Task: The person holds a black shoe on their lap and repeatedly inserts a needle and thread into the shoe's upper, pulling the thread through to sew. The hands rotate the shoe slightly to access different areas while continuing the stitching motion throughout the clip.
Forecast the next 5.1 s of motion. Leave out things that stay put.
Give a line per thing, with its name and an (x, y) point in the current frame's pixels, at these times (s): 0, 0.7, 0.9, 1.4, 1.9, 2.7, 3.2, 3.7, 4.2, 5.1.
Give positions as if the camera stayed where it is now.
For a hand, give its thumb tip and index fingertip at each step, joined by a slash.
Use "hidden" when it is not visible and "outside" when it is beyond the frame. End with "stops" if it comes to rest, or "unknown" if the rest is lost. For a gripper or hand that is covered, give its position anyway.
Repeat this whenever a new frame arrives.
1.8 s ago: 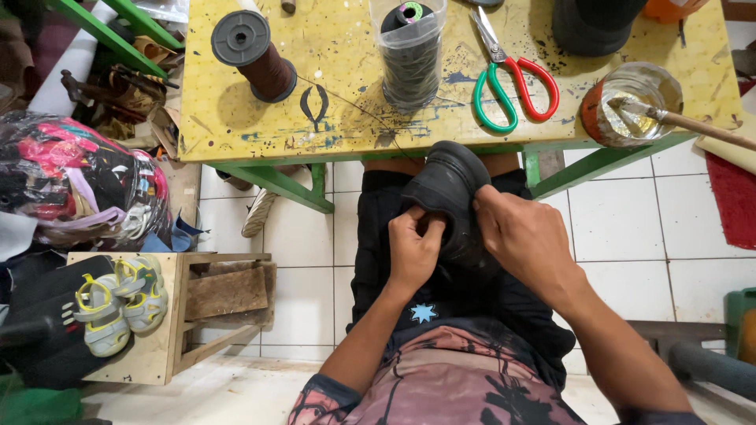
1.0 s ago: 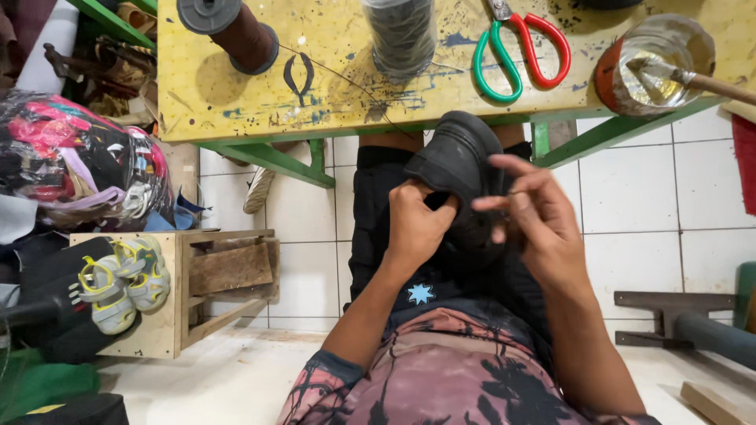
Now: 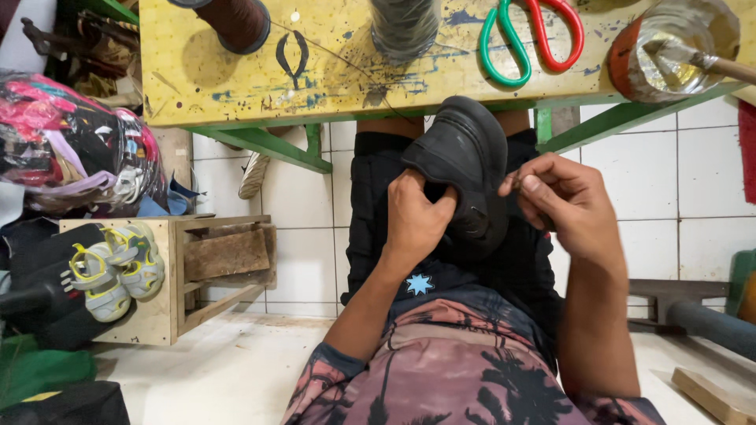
black shoe: (463, 165) (446, 161) (441, 162) (443, 179) (442, 176) (429, 176) (435, 175) (430, 171) (431, 172) (438, 181)
sewing awl needle: (529, 198) (498, 187) (489, 185) (649, 256) (551, 218) (467, 220) (474, 223) (481, 193) hidden hidden
left hand: (449, 185)/(446, 164) (435, 190)/(443, 173) (432, 190)/(441, 173) (398, 177)/(409, 181) (390, 176)/(399, 179) (406, 198)/(414, 186) (410, 191)/(413, 187) (389, 171)/(405, 170) (417, 188)/(428, 166) (417, 189)/(422, 171)
right hand: (524, 173)/(518, 182) (487, 160)/(482, 159) (480, 159)/(475, 155) (617, 259)/(638, 255) (540, 211)/(540, 183) (454, 221)/(504, 227) (473, 214)/(514, 234) (447, 211)/(472, 168) (438, 210)/(469, 192) (557, 159)/(555, 143)

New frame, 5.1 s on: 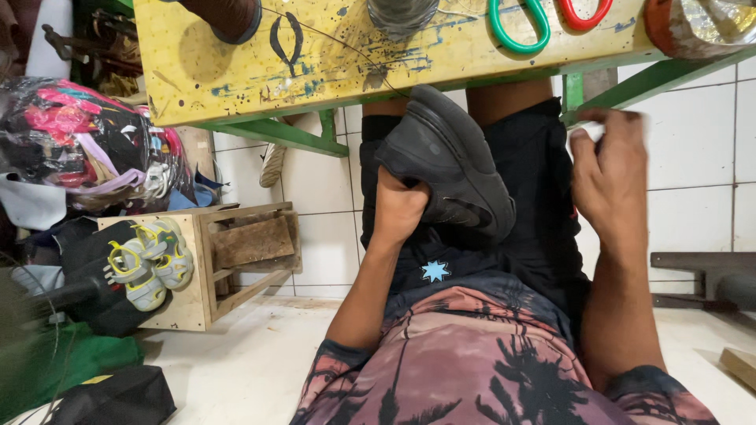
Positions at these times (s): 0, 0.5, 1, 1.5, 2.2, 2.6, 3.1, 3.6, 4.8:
black shoe: (449, 165) (440, 156) stops
sewing awl needle: hidden (492, 184) (488, 179) (486, 175) (488, 172) (483, 169) (489, 164) (491, 163) (475, 161)
left hand: (427, 174)/(432, 155) (427, 173)/(432, 148) (427, 174)/(433, 154) (426, 175)/(433, 154) (433, 178)/(440, 159) (437, 172)/(444, 153) (432, 181)/(433, 166) (427, 184)/(424, 185) (422, 177)/(427, 181)
right hand: (583, 134)/(581, 115) (485, 189)/(471, 174) (485, 176)/(470, 165) (486, 174)/(471, 163) (475, 177)/(473, 167) (465, 169)/(474, 161) (480, 172)/(477, 167) (482, 164)/(485, 160) (475, 168)/(487, 165)

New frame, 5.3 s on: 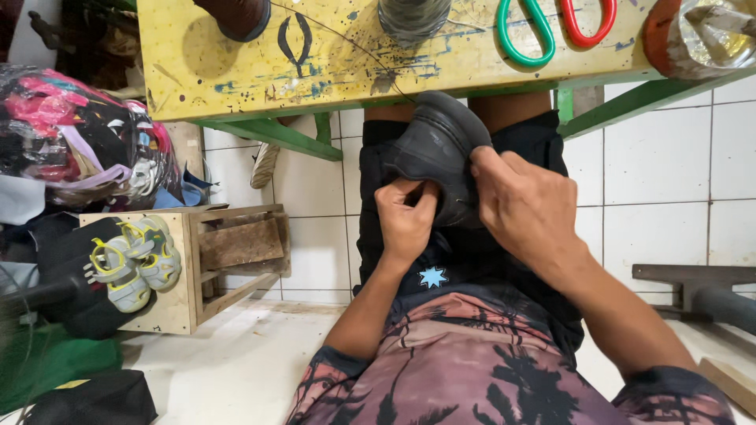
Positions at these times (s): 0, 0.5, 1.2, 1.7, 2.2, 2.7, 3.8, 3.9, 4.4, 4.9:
black shoe: (442, 156) (462, 166) (452, 161) (452, 157) (450, 169) (453, 167) (431, 160) stops
sewing awl needle: (542, 173) (597, 177) hidden hidden hidden hidden (467, 203) (463, 200) hidden hidden
brown sewing thread: (383, 66) (523, 156) (389, 70) (387, 68) (593, 220) (386, 70) (378, 59) (377, 59) (380, 63) (379, 68)
left hand: (428, 185)/(441, 180) (444, 181)/(436, 193) (429, 185)/(436, 188) (429, 184)/(441, 175) (388, 201)/(393, 175) (419, 189)/(425, 189) (361, 197)/(355, 216) (369, 195)/(366, 205) (419, 188)/(425, 159) (418, 183)/(418, 152)
right hand: (485, 168)/(481, 173) (575, 150)/(597, 144) (530, 228)/(498, 183) (494, 167)/(493, 163) (637, 252)/(648, 260) (616, 233)/(614, 213) (479, 202)/(503, 224) (475, 204)/(458, 193) (451, 195)/(469, 162) (449, 195)/(484, 191)

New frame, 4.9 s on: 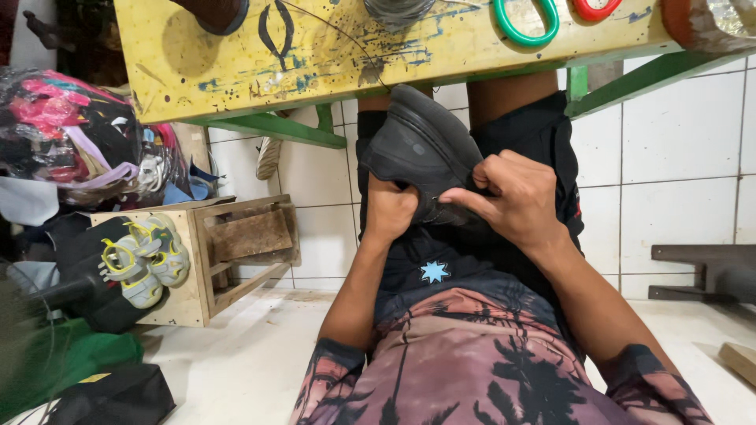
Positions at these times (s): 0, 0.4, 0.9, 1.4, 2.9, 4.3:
left hand: (416, 176)/(415, 144) (411, 179)/(409, 152) (408, 178)/(406, 151) (409, 180)/(410, 152) (418, 177)/(420, 150) (417, 177)/(432, 167)
right hand: (444, 191)/(481, 186) (442, 192)/(476, 182) (553, 154)/(540, 115) (470, 177)/(457, 168) (463, 170)/(463, 170) (478, 163)/(477, 168)

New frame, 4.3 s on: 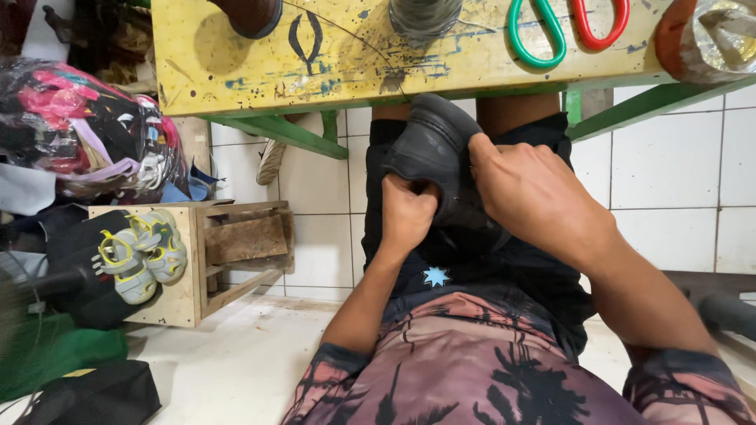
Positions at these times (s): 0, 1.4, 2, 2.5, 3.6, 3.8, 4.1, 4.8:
black shoe: (439, 159) (453, 157) (452, 155) (448, 155) (449, 158) (452, 173) (440, 174) (440, 191)
brown sewing thread: (385, 61) (391, 65) (391, 62) (394, 67) (394, 63) (394, 66) (395, 64) (402, 71)
left hand: (428, 183)/(443, 174) (439, 186)/(443, 176) (442, 183)/(445, 165) (441, 185)/(446, 168) (432, 185)/(441, 191) (428, 196)/(415, 214) (412, 189)/(398, 208) (403, 196)/(401, 222)
right hand: (492, 169)/(490, 173) (494, 191)/(491, 191) (508, 169)/(492, 165) (496, 164)/(486, 159) (497, 214)/(504, 225) (585, 245)/(582, 251) (703, 282)/(699, 271) (457, 220)/(511, 203)

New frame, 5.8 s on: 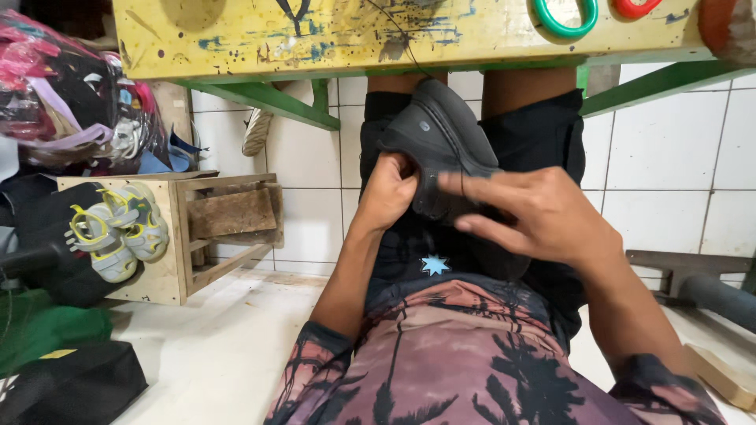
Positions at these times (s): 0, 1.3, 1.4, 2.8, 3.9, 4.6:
black shoe: (446, 159) (448, 185) (448, 184) (444, 192) (480, 196) (515, 178)
sewing awl needle: hidden hidden hidden (500, 220) (558, 237) (578, 198)
left hand: (435, 164)/(445, 150) (426, 178)/(431, 163) (426, 180)/(432, 165) (438, 219)/(448, 206) (478, 228)/(484, 221) (501, 204)/(496, 215)
right hand: (456, 220)/(439, 179) (519, 188)/(517, 155) (597, 138)/(602, 141) (508, 226)/(490, 209) (542, 231)/(543, 224) (557, 201)/(570, 203)

